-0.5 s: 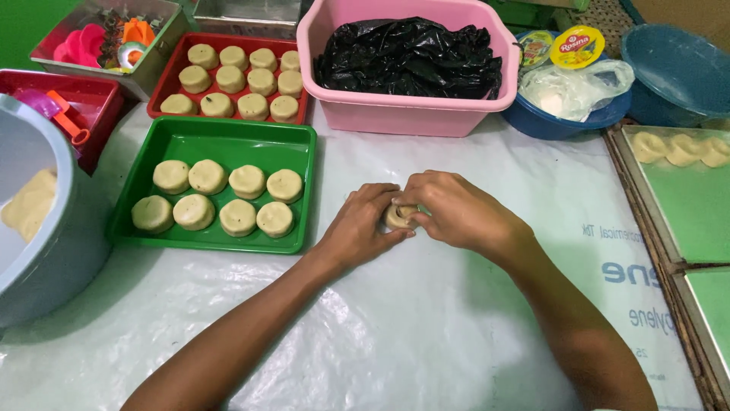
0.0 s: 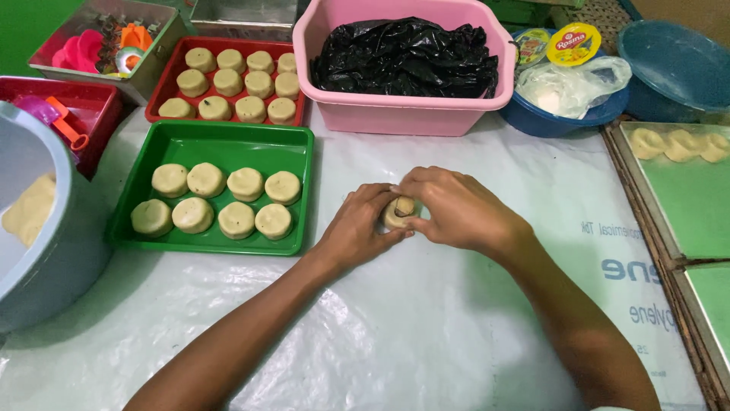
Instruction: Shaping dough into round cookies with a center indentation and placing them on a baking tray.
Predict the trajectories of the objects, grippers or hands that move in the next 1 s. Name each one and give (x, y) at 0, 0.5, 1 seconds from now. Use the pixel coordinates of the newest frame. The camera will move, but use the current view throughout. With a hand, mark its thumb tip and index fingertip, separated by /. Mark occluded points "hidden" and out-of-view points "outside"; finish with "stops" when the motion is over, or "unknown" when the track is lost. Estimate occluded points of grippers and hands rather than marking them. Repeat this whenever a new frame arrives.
small metal cutter with dough plug: (404, 207) (422, 193) (444, 178)
right hand: (412, 224)/(411, 205) (403, 205)/(415, 203) (447, 188)/(450, 168)

